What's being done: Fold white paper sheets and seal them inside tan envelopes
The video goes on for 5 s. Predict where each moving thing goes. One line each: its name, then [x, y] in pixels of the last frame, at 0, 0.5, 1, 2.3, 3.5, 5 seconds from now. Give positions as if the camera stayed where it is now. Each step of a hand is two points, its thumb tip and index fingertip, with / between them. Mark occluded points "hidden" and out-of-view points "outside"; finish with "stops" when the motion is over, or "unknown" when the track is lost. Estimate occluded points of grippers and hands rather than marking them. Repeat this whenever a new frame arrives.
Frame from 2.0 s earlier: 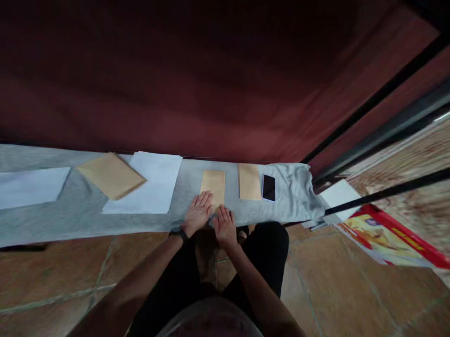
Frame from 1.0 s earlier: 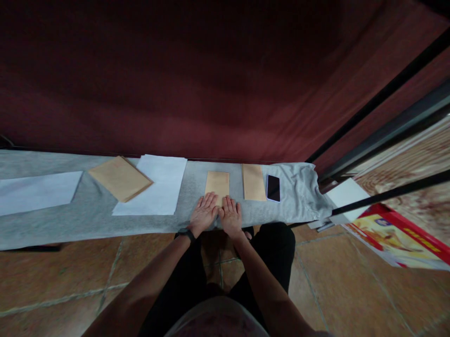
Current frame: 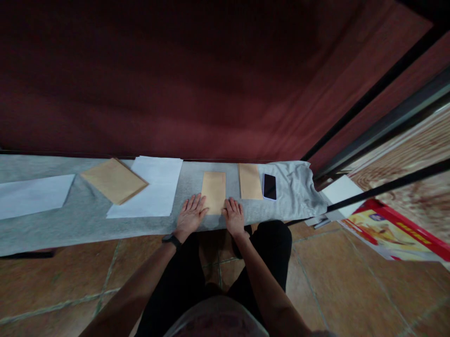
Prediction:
left hand: [207, 210]/[205, 198] [210, 209]/[210, 197] [221, 219]/[220, 205] [206, 216]/[205, 206] [209, 204]/[203, 210] [207, 217]/[201, 204]
right hand: [225, 210]/[226, 201] [227, 210]/[227, 202] [227, 211]/[226, 202] [223, 221]/[225, 209] [231, 216]/[229, 207] [222, 220]/[222, 209]

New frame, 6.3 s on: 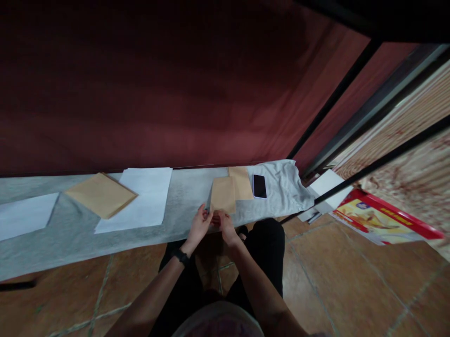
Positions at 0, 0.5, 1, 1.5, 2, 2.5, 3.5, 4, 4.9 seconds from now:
tan envelope: [224, 196] [221, 198] [221, 198] [220, 196] [213, 188] [226, 182] [241, 182] stops
left hand: [213, 212]/[209, 205] [213, 215]/[209, 208] [211, 213]/[210, 213] [213, 214]/[209, 215] [207, 214]/[203, 214] [207, 214]/[205, 213] [207, 214]/[206, 214] [211, 212]/[212, 215] [169, 213]/[164, 208]
right hand: [218, 208]/[211, 215] [217, 213]/[211, 221] [211, 220]/[212, 210] [221, 219]/[225, 208] [221, 214]/[220, 215] [229, 201]/[231, 208] [242, 192]/[242, 198] [209, 212]/[206, 213] [217, 216]/[213, 208]

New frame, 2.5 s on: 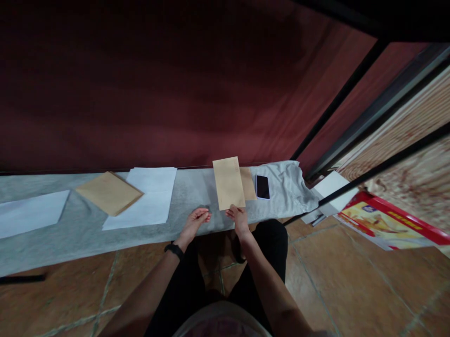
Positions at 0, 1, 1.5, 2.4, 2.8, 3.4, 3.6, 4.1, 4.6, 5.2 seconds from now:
tan envelope: [229, 183] [244, 183] stops
white paper sheet: [146, 196] [146, 196] [146, 196] [146, 196] [148, 196] [185, 199] [197, 201] stops
left hand: [210, 214]/[208, 213] [210, 213]/[209, 214] [214, 212]/[215, 215] [173, 212]/[169, 207] [165, 211]/[164, 212] [204, 208]/[204, 208] [217, 212]/[219, 212] [204, 232]/[205, 217] [194, 225]/[206, 214] [189, 229]/[200, 219]
right hand: [232, 202]/[234, 208] [245, 193]/[245, 198] [213, 212]/[209, 212] [220, 216]/[216, 208] [220, 216]/[217, 208] [221, 214]/[217, 208] [226, 206]/[220, 202] [218, 213]/[216, 204] [226, 209]/[215, 205] [223, 211]/[213, 204]

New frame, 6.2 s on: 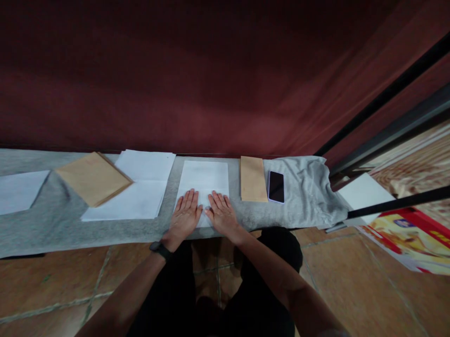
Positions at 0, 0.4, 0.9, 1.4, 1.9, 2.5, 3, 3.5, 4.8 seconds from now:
left hand: [199, 208]/[197, 194] [196, 208]/[187, 194] [196, 208]/[187, 193] [205, 196]/[204, 184] [202, 183]/[198, 172] [202, 180]/[196, 170] [213, 175]/[210, 166] [204, 175]/[200, 165] [199, 173]/[189, 164]
right hand: [206, 212]/[209, 197] [208, 211]/[217, 195] [213, 203]/[216, 191] [210, 192]/[210, 182] [211, 190]/[217, 179] [213, 189]/[220, 177] [216, 188]/[220, 178] [217, 187]/[219, 176] [213, 172]/[221, 165]

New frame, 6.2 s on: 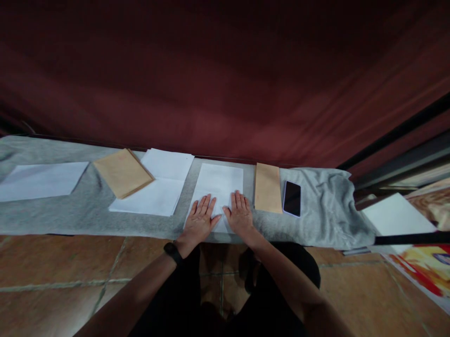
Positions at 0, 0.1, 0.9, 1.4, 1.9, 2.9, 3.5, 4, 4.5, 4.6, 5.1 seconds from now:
left hand: [218, 217]/[215, 200] [217, 215]/[215, 199] [221, 181]/[218, 171] [234, 185]/[238, 178] [234, 178]/[236, 170] [222, 216]/[228, 204] [209, 235]/[217, 220] [196, 228]/[208, 221] [191, 197]/[187, 190] [193, 192]/[186, 180] [197, 197]/[191, 183]
right hand: [225, 208]/[233, 194] [226, 208]/[233, 194] [227, 203]/[228, 193] [228, 202]/[229, 192] [228, 202]/[229, 192] [230, 206]/[231, 194] [232, 214]/[230, 201] [246, 218]/[232, 206] [238, 205]/[236, 210] [239, 201]/[237, 206] [240, 202]/[240, 203]

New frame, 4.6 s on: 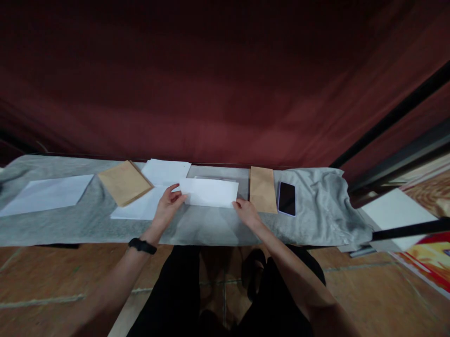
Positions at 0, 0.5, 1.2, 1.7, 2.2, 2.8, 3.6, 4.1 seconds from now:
left hand: [188, 197]/[182, 186] [194, 202]/[188, 189] [198, 203]/[199, 193] [214, 201]/[214, 190] [204, 199]/[198, 188] [205, 199]/[199, 188] [217, 195]/[214, 184] [206, 197]/[200, 186]
right hand: [234, 203]/[233, 208] [235, 204]/[236, 205] [227, 204]/[227, 195] [218, 209]/[222, 196] [224, 206]/[233, 193] [214, 198]/[216, 188] [219, 196]/[224, 186] [222, 196]/[231, 186]

